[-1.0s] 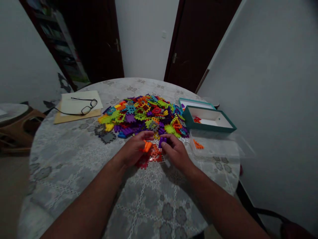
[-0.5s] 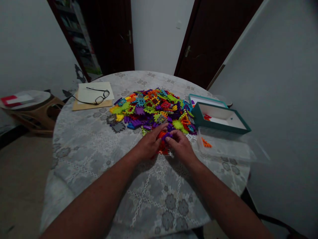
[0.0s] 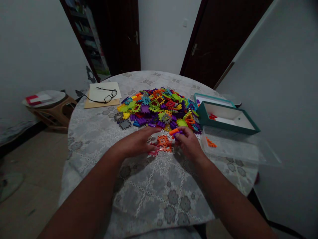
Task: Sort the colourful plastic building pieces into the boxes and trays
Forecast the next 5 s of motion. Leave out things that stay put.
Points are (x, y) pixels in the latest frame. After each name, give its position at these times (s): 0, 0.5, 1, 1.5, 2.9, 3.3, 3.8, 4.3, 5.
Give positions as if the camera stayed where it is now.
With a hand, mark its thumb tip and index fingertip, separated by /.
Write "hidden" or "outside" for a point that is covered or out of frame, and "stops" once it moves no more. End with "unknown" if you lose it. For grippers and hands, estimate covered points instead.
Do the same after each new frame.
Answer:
small orange connector: (174, 131) (178, 128) (206, 98) hidden (210, 100) stops
small purple connector: (177, 135) (182, 132) (205, 102) hidden hidden hidden hidden hidden hidden
stack of red and orange square pieces: (155, 152) (155, 140) (163, 132) (164, 134) (162, 136) (164, 138) (162, 136) (158, 129) (165, 136)
orange triangle piece: (166, 148) (166, 148) (166, 148) (166, 148) (166, 148) (167, 148) (178, 137) (210, 140) (209, 140)
left hand: (156, 149)/(164, 133) (154, 144)/(155, 139) (164, 136)/(165, 125) (164, 138)/(165, 127) (160, 138)/(164, 135) (162, 143)/(166, 137) (163, 137)/(163, 136) (163, 131)/(159, 130) (169, 138)/(168, 138)
right hand: (174, 135)/(176, 132) (179, 132)/(181, 128) (206, 102)/(207, 97) (207, 94)/(206, 91) (169, 147)/(169, 142) (167, 151)/(168, 143) (184, 135)/(180, 134) (214, 133)/(212, 135) (172, 138)/(169, 137)

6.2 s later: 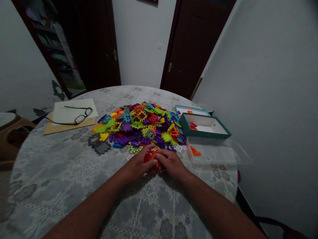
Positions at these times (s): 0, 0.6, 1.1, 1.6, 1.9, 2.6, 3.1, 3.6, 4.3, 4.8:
stack of red and orange square pieces: (152, 156) (194, 127) stops
light blue square piece: hidden hidden hidden hidden hidden (151, 154) (147, 152) (136, 144) (129, 140) (127, 139)
left hand: (158, 161)/(156, 147) (155, 156)/(156, 148) (150, 151)/(152, 151) (145, 150)/(147, 146) (146, 153)/(147, 141) (150, 161)/(151, 143) (147, 156)/(148, 146) (144, 146)/(144, 142) (140, 142)/(139, 140) (142, 143)/(139, 138)
right hand: (154, 155)/(152, 158) (195, 129)/(193, 128) (188, 131)/(185, 130) (164, 146)/(172, 134) (162, 150)/(167, 136) (166, 151)/(164, 141) (161, 153)/(160, 143) (164, 149)/(163, 142) (166, 150)/(163, 144) (158, 156)/(154, 152)

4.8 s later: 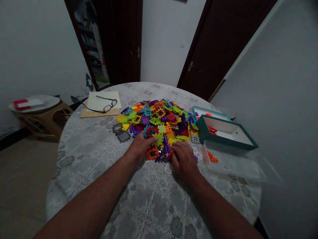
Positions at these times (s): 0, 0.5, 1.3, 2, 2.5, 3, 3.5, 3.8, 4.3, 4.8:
red-orange square piece: (177, 149) (178, 149) (175, 149) (172, 153) (173, 155) (195, 140) (227, 124) (219, 126) (214, 131) (214, 131)
light blue square piece: (147, 131) (148, 132) (147, 131) (162, 144) (165, 149) (187, 150) stops
orange square frame piece: (153, 154) (153, 154) (153, 154) hidden hidden hidden hidden (155, 149) (155, 143) (155, 138)
lime green square piece: (158, 139) (158, 139) (158, 139) (158, 139) (158, 139) (158, 139) (158, 139) (158, 139) (158, 139) (171, 144)
left hand: (161, 137)/(157, 132) (162, 138)/(158, 133) (157, 134)/(153, 132) (174, 150)/(169, 152) (174, 156)/(172, 142) (163, 159)/(167, 147) unknown
right hand: (174, 152)/(170, 148) (182, 147)/(180, 140) (179, 149)/(176, 143) (174, 153)/(175, 147) (176, 154)/(175, 150) (197, 140)/(195, 133) (231, 125)/(228, 120) (226, 126)/(223, 122) (178, 149)/(175, 144) (173, 152)/(171, 151)

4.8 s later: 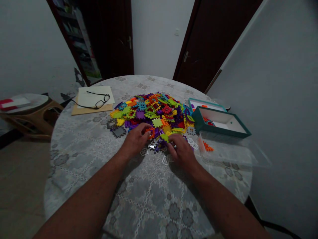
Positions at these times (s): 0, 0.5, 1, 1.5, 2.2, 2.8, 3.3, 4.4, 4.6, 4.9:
light blue square piece: (183, 142) (183, 142) (183, 142) (183, 142) (183, 142) (183, 142) (180, 142) (163, 142) stops
purple square piece: (190, 150) (190, 150) (190, 150) (190, 150) (190, 150) (187, 147) (186, 144) (169, 147) (174, 143) (167, 148)
lime green square piece: (166, 137) (161, 141) (146, 130) (148, 131) (151, 132) (152, 132) (155, 135) (159, 139) (159, 137) hidden
dark purple triangle piece: hidden hidden hidden hidden (212, 139) (208, 146) stops
left hand: (151, 132)/(153, 129) (160, 139)/(162, 133) (145, 130)/(147, 124) (149, 132)/(150, 124) (152, 131)/(152, 126) (152, 132)/(152, 125) (155, 135)/(154, 128) (166, 145)/(165, 135) (163, 142)/(163, 133) (164, 147)/(168, 137)
right hand: (169, 144)/(167, 143) (164, 142)/(164, 140) (162, 150)/(158, 148) (162, 149)/(157, 145) (215, 138)/(212, 136) (187, 152)/(185, 144) (185, 148)/(184, 137) (168, 152)/(166, 136) (170, 148)/(171, 132) (165, 153)/(164, 136)

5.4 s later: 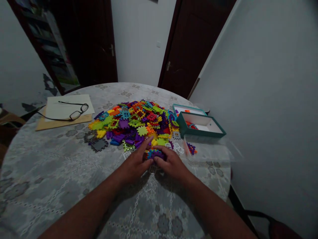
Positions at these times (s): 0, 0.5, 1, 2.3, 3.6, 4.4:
light blue square piece: (155, 153) (199, 120) hidden hidden hidden hidden
purple square piece: (157, 156) (200, 122) hidden hidden hidden hidden
bunch of purple connectors: hidden (156, 152) (156, 152) (153, 153) (146, 147) (147, 147)
left hand: (155, 161)/(155, 138) (136, 158)/(136, 151) (135, 162)/(138, 151) (140, 157)/(142, 155) (141, 151)/(141, 150) (139, 152)/(137, 149)
right hand: (156, 158)/(152, 149) (196, 121)/(198, 115) (170, 144)/(168, 140) (156, 154)/(153, 150) (151, 151)/(150, 146) (153, 149)/(150, 146)

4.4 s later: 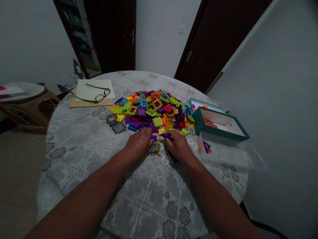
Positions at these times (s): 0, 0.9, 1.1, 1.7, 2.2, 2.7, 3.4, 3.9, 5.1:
bunch of purple connectors: (161, 136) (157, 139) (156, 140) (161, 136) (161, 134) (166, 135) (205, 94) hidden hidden
left hand: (153, 140)/(151, 137) (152, 141)/(153, 138) (152, 142)/(152, 139) (159, 139)/(161, 133) (159, 133)/(158, 132) (164, 136)/(163, 136) (161, 142)/(161, 145) (159, 139)/(159, 143) (152, 152)/(160, 137)
right hand: (167, 139)/(164, 136) (161, 142)/(157, 137) (161, 143)/(156, 138) (162, 140)/(160, 134) (166, 132)/(162, 130) (162, 133)/(160, 130) (202, 96)/(200, 96) (205, 96)/(201, 95) (160, 156)/(156, 143)

